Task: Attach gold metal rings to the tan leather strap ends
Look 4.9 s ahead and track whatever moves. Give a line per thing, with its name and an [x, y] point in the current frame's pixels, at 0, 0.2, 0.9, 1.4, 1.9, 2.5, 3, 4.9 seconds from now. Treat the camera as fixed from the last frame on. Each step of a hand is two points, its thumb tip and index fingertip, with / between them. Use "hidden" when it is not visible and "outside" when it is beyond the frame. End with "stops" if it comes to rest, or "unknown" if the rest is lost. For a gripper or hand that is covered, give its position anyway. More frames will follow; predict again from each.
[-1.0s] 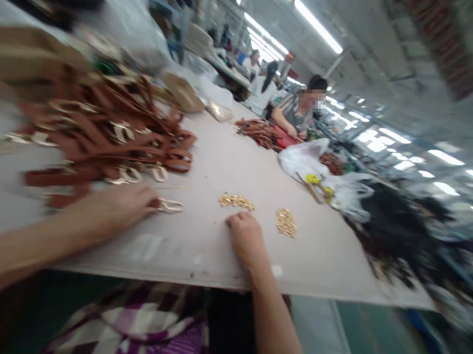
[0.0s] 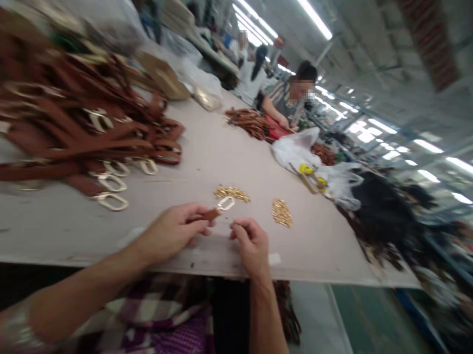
tan leather strap with gold clasp: [209, 215] [202, 220] [205, 227] [207, 220] [206, 220] [208, 219] [205, 221] hidden
tan leather strap with gold clasp: [74, 162] [74, 162] [74, 162] [74, 162] [74, 162] [74, 162] [74, 162] [64, 119]
left hand: [207, 222]/[210, 216] [202, 229]/[214, 222] [201, 233]/[215, 229] [207, 226]/[218, 215] [207, 230]/[215, 224] [206, 223]/[207, 227] [200, 227]/[207, 226] [59, 126]/[61, 126]
right hand: [230, 223]/[226, 223] [216, 230]/[216, 226] [209, 233]/[208, 232] [255, 212]/[254, 209] [271, 210]/[264, 208] [245, 219]/[248, 215] [214, 229]/[211, 227] unknown

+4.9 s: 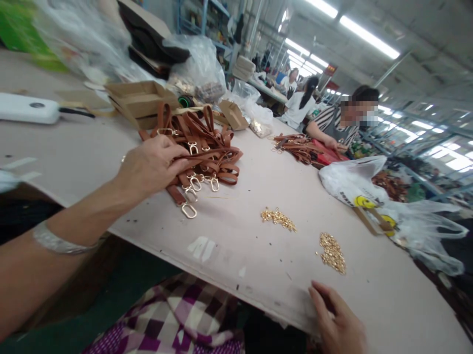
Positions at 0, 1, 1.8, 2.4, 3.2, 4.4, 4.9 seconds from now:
tan leather strap with gold clasp: [195, 157] [233, 235] [251, 245] [260, 254] [257, 252] [264, 258] hidden
tan leather strap with gold clasp: hidden [179, 170] [179, 170] [179, 170] [179, 170] [179, 170] [188, 164]
left hand: [190, 160]/[188, 159] [230, 236]/[236, 233] [254, 253]/[263, 255] [255, 258]/[267, 259] [260, 260]/[266, 254] [258, 264]/[265, 262] [181, 174]/[179, 168]

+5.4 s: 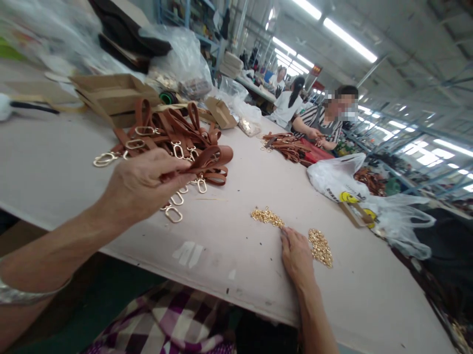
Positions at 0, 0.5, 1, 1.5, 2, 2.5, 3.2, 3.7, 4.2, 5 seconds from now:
tan leather strap with gold clasp: [194, 165] [224, 247] [250, 255] [250, 262] [253, 258] [249, 261] [255, 265] [254, 265] stops
left hand: [199, 184]/[198, 178] [240, 241]/[233, 238] [252, 263]/[259, 260] [247, 272]/[263, 272] [255, 268]/[264, 262] [251, 271]/[257, 264] [257, 276]/[258, 274] [257, 274]/[257, 274] [248, 267]/[254, 271] [245, 269]/[255, 269]
right hand: [285, 237]/[282, 229] [289, 242]/[288, 237] [258, 262]/[257, 259] [254, 269]/[254, 270] [294, 261]/[295, 256] [315, 252]/[309, 246] [304, 272]/[310, 267] [282, 272]/[291, 263] [259, 273]/[261, 268] [258, 274]/[253, 274]

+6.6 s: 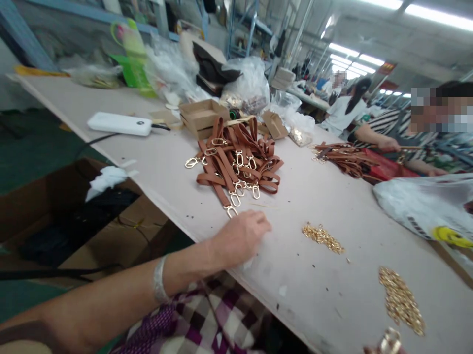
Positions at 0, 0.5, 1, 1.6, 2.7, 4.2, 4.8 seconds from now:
tan leather strap with gold clasp: [220, 193] [227, 200] [240, 207] [242, 220] [314, 213] [310, 229] [365, 272]
left hand: [259, 235]/[270, 236] [227, 196]/[232, 200] [242, 207]/[243, 208] [247, 219]/[245, 220] [319, 217]/[326, 216] [334, 222]/[332, 229] [388, 279]/[373, 282]

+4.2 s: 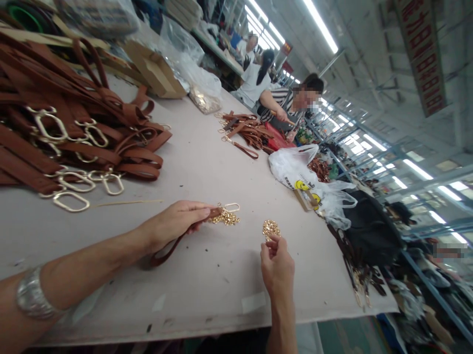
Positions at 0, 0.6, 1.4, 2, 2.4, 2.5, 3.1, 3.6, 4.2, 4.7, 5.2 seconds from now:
tan leather strap with gold clasp: [196, 222] [244, 246] [238, 237] [239, 240] hidden hidden hidden hidden hidden hidden hidden
tan leather strap with gold clasp: [18, 170] [18, 170] [18, 170] [18, 170] [18, 170] [18, 170] [12, 162] [142, 201] [207, 238] [209, 242] [218, 245]
left hand: [215, 210]/[220, 214] [255, 248]/[248, 252] [233, 239]/[239, 242] [234, 243]/[241, 245] [203, 254]/[208, 253] [142, 227]/[159, 227] [23, 185]/[45, 182] [129, 211]/[147, 208] [203, 245]/[214, 245] [201, 250]/[219, 250] [228, 242]/[238, 246]
right hand: [263, 243]/[268, 237] [274, 254]/[272, 249] [244, 248]/[240, 247] [244, 247]/[251, 245] unknown

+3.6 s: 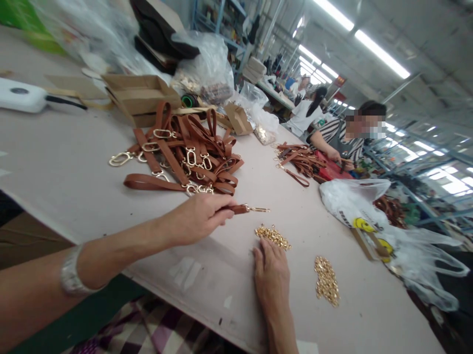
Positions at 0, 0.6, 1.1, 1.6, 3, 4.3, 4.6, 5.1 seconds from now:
tan leather strap with gold clasp: [233, 209] [269, 253] [273, 258] [283, 264] [289, 264] hidden hidden hidden
tan leather strap with gold clasp: [171, 163] [171, 163] [171, 163] [171, 163] [171, 163] [175, 171] [179, 177] [238, 207]
left hand: [234, 216]/[240, 216] [270, 259]/[278, 262] [269, 262]/[283, 268] [293, 263]/[300, 271] [285, 267]/[290, 271] [188, 179]/[191, 176] [189, 178]/[185, 174] [245, 217]/[251, 210]
right hand: [259, 251]/[261, 241] [272, 262]/[270, 257] [273, 262]/[277, 266] [321, 298]/[321, 289] [295, 277]/[296, 274] [309, 326]/[308, 309] [262, 257]/[263, 244] [262, 251]/[263, 238]

